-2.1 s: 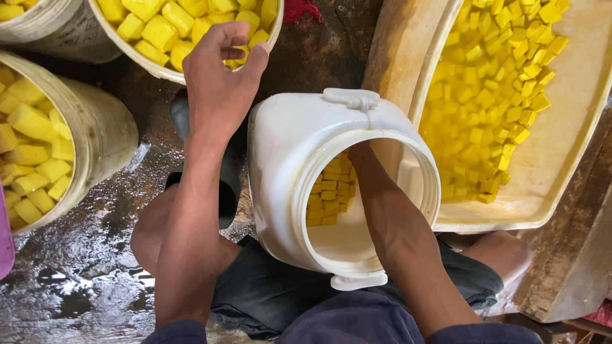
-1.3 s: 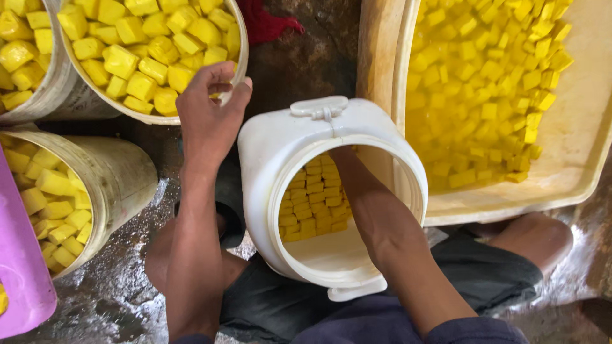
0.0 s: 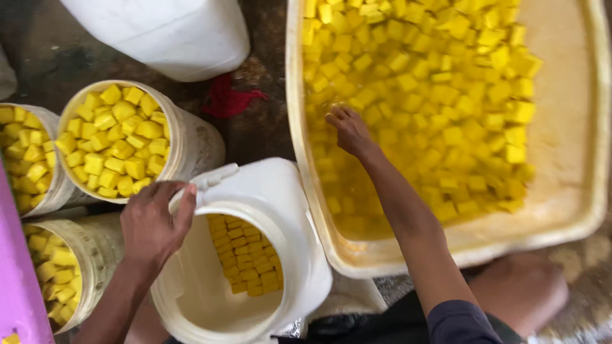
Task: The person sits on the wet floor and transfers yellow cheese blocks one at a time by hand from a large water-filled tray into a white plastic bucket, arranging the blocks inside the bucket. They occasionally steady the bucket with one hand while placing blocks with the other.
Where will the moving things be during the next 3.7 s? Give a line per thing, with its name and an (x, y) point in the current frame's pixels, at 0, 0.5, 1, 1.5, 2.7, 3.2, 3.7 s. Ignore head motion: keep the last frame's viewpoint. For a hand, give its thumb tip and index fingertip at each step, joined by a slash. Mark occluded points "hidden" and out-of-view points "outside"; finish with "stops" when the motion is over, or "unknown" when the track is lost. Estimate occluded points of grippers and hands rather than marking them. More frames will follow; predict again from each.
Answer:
handful of yellow cheese blocks: hidden (338, 116) (322, 127) (319, 142) (346, 217) (355, 243) (363, 248)
left hand: (192, 191)/(182, 187) (186, 197)/(181, 198) (184, 196)/(181, 200) (182, 195)/(181, 199) (319, 187)/(355, 182) (324, 224)/(370, 214) (334, 239)/(358, 220)
right hand: (340, 130)/(326, 118) (339, 126)/(339, 106) (321, 136)/(318, 121) (316, 154)/(314, 130) (353, 236)/(335, 200) (358, 271)/(345, 230) (358, 287)/(363, 227)

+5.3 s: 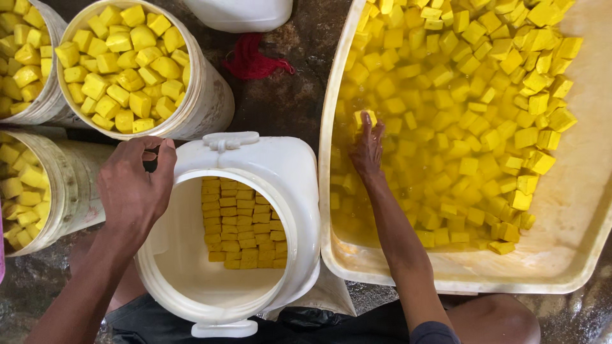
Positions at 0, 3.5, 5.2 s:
right hand: (353, 139)/(365, 107) (309, 224)/(313, 201) (308, 211)/(311, 203)

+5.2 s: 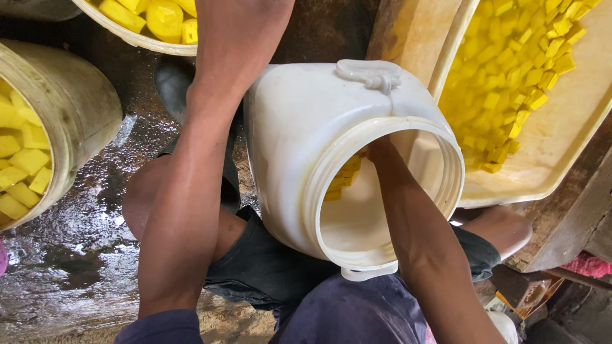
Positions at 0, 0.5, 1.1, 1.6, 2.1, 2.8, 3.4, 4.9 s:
handful of yellow cheese blocks: hidden hidden hidden hidden hidden outside outside (565, 130)
left hand: outside/(276, 5) outside (238, 2)/(225, 1) (432, 55)/(403, 22) outside outside outside (572, 81)/(562, 94)
right hand: (355, 141)/(353, 133) (353, 134)/(350, 129) (503, 166)/(498, 160) (408, 107)/(409, 94) (523, 19)/(528, 11) outside outside (559, 165)/outside

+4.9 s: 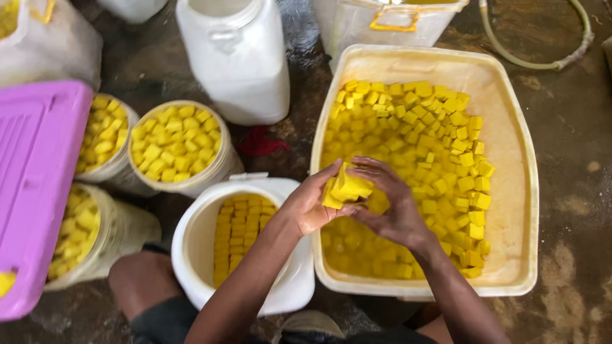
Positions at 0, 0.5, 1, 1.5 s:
handful of yellow cheese blocks: (347, 187) (326, 217) (314, 231) (311, 252)
left hand: (335, 161)/(356, 172) (314, 201)/(329, 190) (309, 220)/(314, 199) (303, 230)/(323, 226)
right hand: (347, 208)/(353, 170) (352, 219)/(359, 190) (316, 236)/(327, 210) (313, 264)/(310, 238)

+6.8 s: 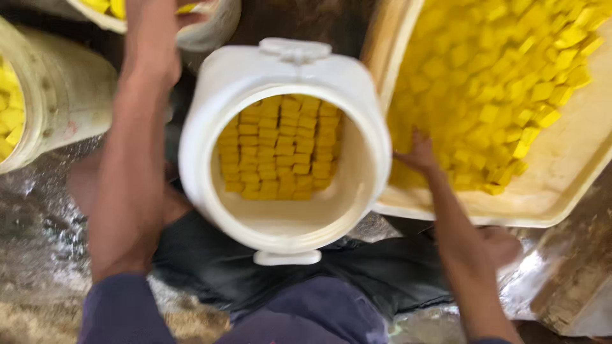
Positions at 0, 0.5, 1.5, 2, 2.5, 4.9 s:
handful of yellow cheese blocks: hidden hidden hidden (413, 151) (538, 121) (327, 194)
left hand: outside outside (150, 38)/(162, 35) (153, 37)/(168, 37) (162, 35)/(176, 28) (248, 40)/(240, 54)
right hand: (384, 147)/(411, 115) (382, 151)/(393, 133) (393, 165)/(398, 152) (421, 144)/(418, 139) (530, 126)/(551, 120) (317, 198)/(313, 189)

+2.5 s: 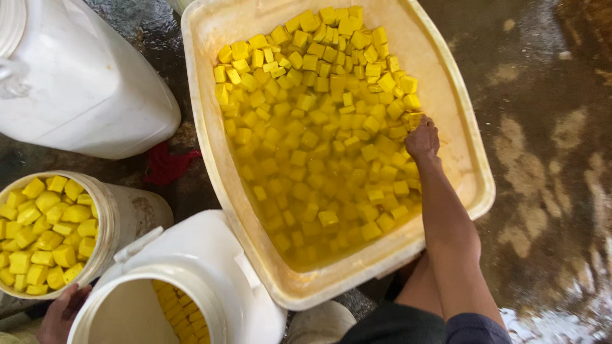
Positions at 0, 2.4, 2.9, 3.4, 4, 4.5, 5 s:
handful of yellow cheese blocks: (413, 122) (278, 303) (278, 303) hidden hidden hidden hidden
left hand: (60, 282)/(81, 267) (129, 242)/(128, 253) (110, 261)/(113, 271) (105, 253)/(106, 262) (120, 248)/(107, 240) (118, 249)/(104, 231) (49, 290)/(75, 271)
right hand: (410, 130)/(422, 115) (269, 314)/(271, 305) (269, 311)/(271, 302) (231, 250)/(232, 234) (202, 257)/(204, 239) (129, 293)/(123, 272) (323, 174)/(324, 154)

